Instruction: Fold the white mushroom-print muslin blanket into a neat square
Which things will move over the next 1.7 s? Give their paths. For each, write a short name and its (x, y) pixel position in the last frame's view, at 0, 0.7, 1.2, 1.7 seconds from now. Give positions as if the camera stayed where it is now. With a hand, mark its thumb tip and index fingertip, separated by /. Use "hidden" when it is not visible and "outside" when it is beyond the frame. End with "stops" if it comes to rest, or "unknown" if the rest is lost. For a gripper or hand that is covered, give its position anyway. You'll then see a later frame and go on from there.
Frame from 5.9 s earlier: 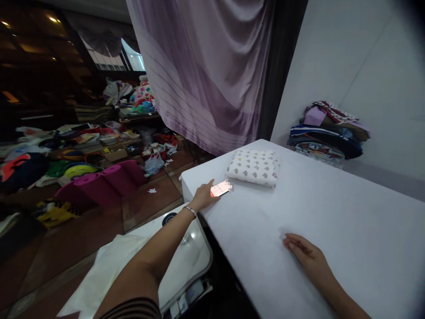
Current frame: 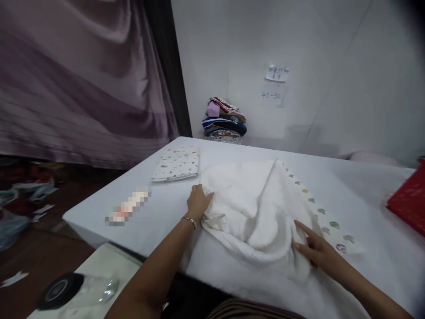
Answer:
white mushroom-print muslin blanket: (259, 213) (275, 210) (294, 208) (287, 223)
left hand: (211, 193)/(202, 188) (196, 186)/(194, 191) (179, 184)/(178, 188) (181, 178)/(178, 178)
right hand: (295, 242)/(292, 221) (384, 211)/(376, 196) unknown

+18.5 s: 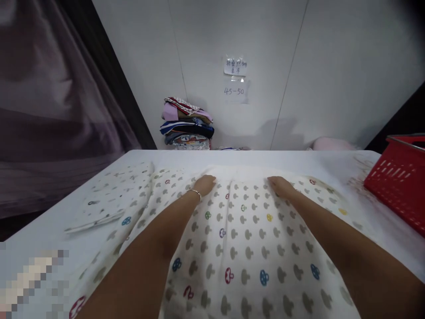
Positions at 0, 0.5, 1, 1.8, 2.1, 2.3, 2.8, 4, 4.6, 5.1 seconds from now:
white mushroom-print muslin blanket: (239, 244) (240, 231) (238, 222) (239, 222) (238, 221) (238, 220) (238, 219) (224, 275) (205, 281) (199, 282)
left hand: (214, 183)/(215, 181) (214, 162)/(214, 162) (216, 165)/(217, 165) (231, 162)/(229, 164) (230, 163)/(229, 165) (229, 167)/(229, 168) (229, 167)/(229, 167) (138, 203)/(141, 200) (218, 250)/(226, 239) (289, 267)/(302, 260)

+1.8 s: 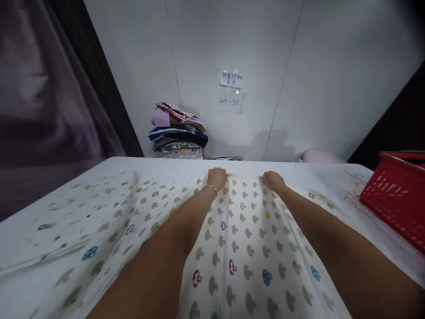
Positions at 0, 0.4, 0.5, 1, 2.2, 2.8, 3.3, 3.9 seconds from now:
white mushroom-print muslin blanket: (236, 244) (235, 242) (235, 240) (235, 239) outside outside outside outside
left hand: (228, 174)/(225, 176) (226, 174)/(225, 176) (225, 178)/(225, 180) (224, 179)/(225, 178) (109, 232)/(115, 225) (216, 296)/(226, 278) outside/(327, 310) outside
right hand: (264, 178)/(263, 180) (263, 178)/(262, 180) (262, 181)/(261, 183) (262, 181)/(260, 180) (338, 249)/(331, 248) (330, 268)/(325, 260) (336, 316)/(323, 300) outside

